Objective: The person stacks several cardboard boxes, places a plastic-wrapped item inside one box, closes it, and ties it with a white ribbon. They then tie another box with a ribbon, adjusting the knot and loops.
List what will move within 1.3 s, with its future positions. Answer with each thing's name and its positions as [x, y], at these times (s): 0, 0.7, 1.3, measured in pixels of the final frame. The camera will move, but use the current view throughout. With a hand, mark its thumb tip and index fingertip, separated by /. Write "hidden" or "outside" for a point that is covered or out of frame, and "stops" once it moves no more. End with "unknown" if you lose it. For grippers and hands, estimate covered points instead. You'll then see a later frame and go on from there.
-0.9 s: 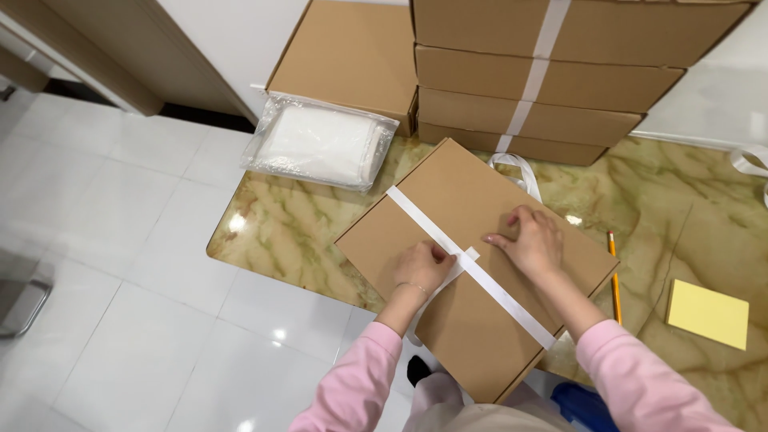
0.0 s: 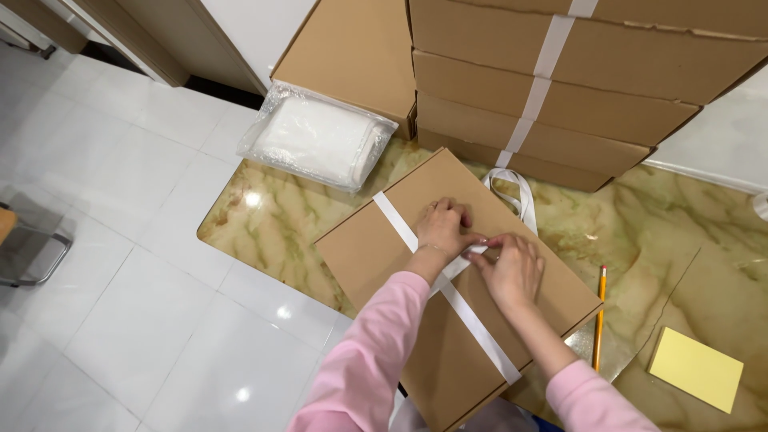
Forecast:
white ribbon: [456, 268] [459, 238] [476, 209]
left hand: [485, 240]/[468, 227] [495, 195]/[488, 208] [552, 123]/[540, 132]
right hand: [470, 260]/[490, 248] [602, 154]/[610, 161] [539, 205]/[547, 202]

